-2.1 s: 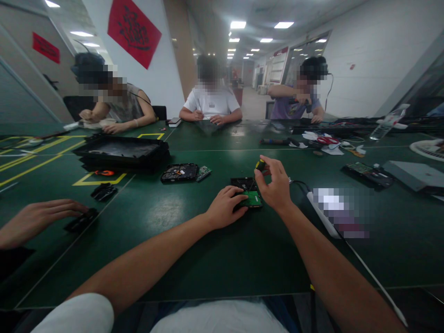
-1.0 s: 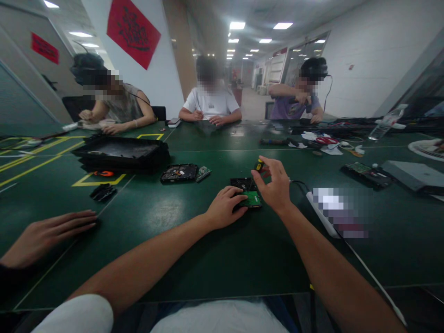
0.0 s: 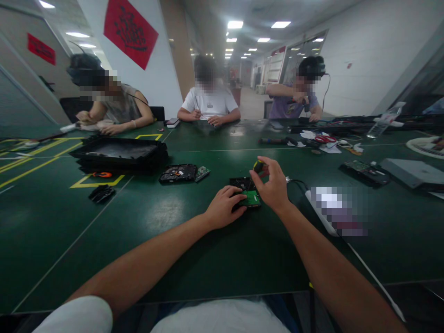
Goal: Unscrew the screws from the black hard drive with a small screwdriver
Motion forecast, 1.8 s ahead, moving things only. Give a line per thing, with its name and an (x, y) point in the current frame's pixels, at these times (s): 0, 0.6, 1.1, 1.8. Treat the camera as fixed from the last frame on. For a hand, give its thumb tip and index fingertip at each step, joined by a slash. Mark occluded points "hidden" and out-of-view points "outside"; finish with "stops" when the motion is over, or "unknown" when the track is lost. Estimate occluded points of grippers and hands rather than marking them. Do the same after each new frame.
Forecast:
small black and yellow screwdriver: (257, 169) (257, 168) (257, 169) (265, 165)
right hand: (254, 172)/(258, 158) (256, 172)/(258, 156) (255, 171)/(260, 156) (260, 167)/(268, 152)

